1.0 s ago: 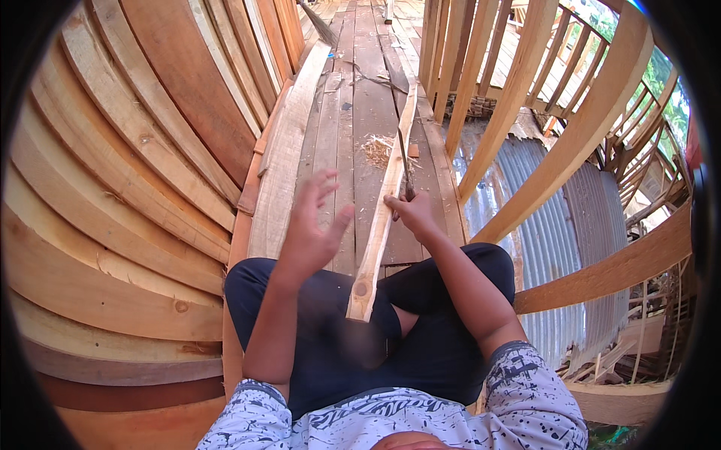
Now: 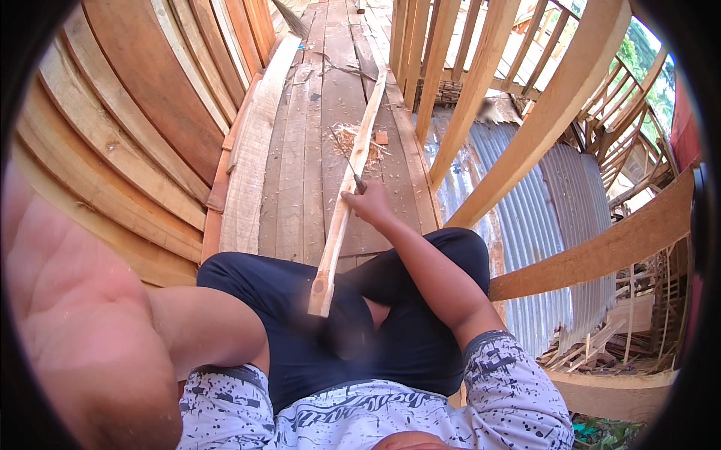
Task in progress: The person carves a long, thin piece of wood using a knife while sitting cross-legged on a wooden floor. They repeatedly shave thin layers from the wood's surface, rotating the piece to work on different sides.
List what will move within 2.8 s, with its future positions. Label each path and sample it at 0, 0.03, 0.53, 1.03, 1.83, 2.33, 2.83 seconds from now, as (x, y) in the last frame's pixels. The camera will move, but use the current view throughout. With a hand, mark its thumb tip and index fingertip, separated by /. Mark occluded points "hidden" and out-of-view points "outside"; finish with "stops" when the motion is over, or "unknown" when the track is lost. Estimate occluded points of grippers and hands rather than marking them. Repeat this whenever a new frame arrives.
long thin wooden stick: (346, 193) (346, 194) (354, 189) (354, 189) (330, 163) (317, 173) (309, 176)
carving knife with dark handle: (353, 171) (353, 171) (360, 174) (360, 172) (356, 123) (326, 168) (325, 167)
right hand: (344, 195)/(359, 201) (344, 195)/(360, 201) (350, 193)/(363, 199) (351, 194)/(362, 197) (359, 129)/(367, 151) (348, 157)/(361, 183) (345, 150)/(358, 168)

